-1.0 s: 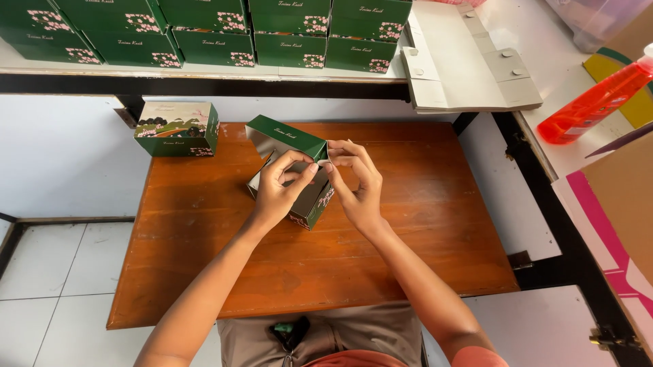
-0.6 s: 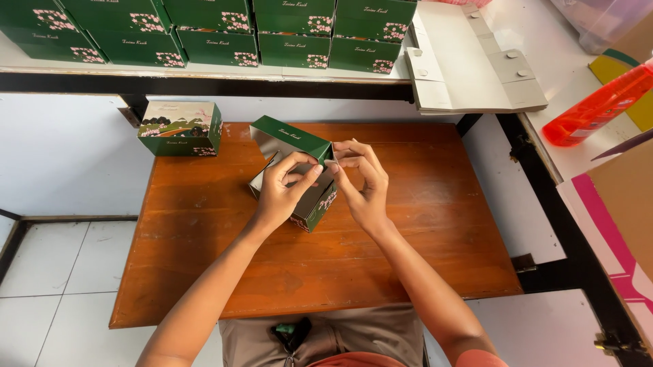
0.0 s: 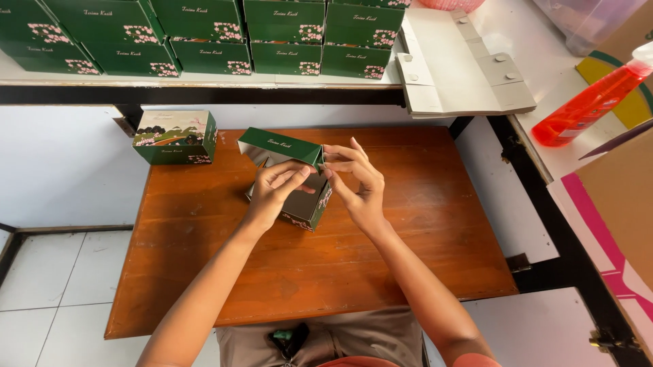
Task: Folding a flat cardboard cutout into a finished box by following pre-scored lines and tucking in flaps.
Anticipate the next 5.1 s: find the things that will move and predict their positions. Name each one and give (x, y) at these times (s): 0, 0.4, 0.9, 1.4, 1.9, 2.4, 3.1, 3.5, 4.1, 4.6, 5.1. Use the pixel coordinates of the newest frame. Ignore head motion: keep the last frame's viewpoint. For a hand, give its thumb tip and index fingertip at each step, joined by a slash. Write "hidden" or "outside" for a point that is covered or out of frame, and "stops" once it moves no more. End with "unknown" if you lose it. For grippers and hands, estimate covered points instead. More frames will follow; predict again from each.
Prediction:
green floral cardboard box: (288, 175) (292, 167) (280, 172) (288, 152) (294, 156) (292, 156) (288, 153) (286, 152) (283, 151) (280, 148) (288, 145)
left hand: (311, 168)/(316, 170) (307, 170)/(314, 159) (253, 134)/(263, 136) (331, 193)/(332, 174) (326, 185)/(328, 184) (326, 185)/(327, 184) (319, 175)/(324, 175) (314, 175)/(320, 175) (313, 176)/(317, 173) (306, 168)/(312, 166) (285, 157)/(284, 161)
right hand: (324, 169)/(323, 167) (311, 177)/(314, 155) (317, 182)/(315, 167) (317, 187)/(328, 163) (338, 160)/(340, 172) (331, 167)/(336, 178) (322, 172)/(325, 172) (317, 174)/(322, 175) (313, 174)/(316, 172) (311, 180)/(309, 171) (314, 207)/(337, 132)

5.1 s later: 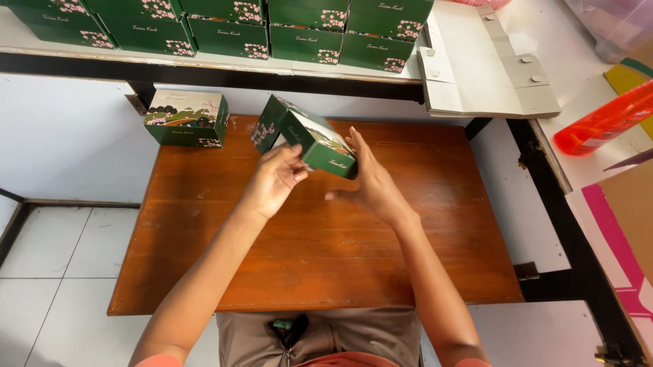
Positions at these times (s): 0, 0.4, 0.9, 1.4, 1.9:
green floral cardboard box: (303, 137) (349, 148) (351, 160) (339, 157) (338, 164)
left hand: (298, 149)/(298, 152) (292, 138)/(284, 139) (322, 164)/(315, 150) (300, 155)/(299, 164) (294, 158)/(302, 140)
right hand: (325, 201)/(354, 127) (379, 143)/(384, 146) (378, 152)/(386, 145) (377, 153)/(380, 170) (373, 160)/(369, 145)

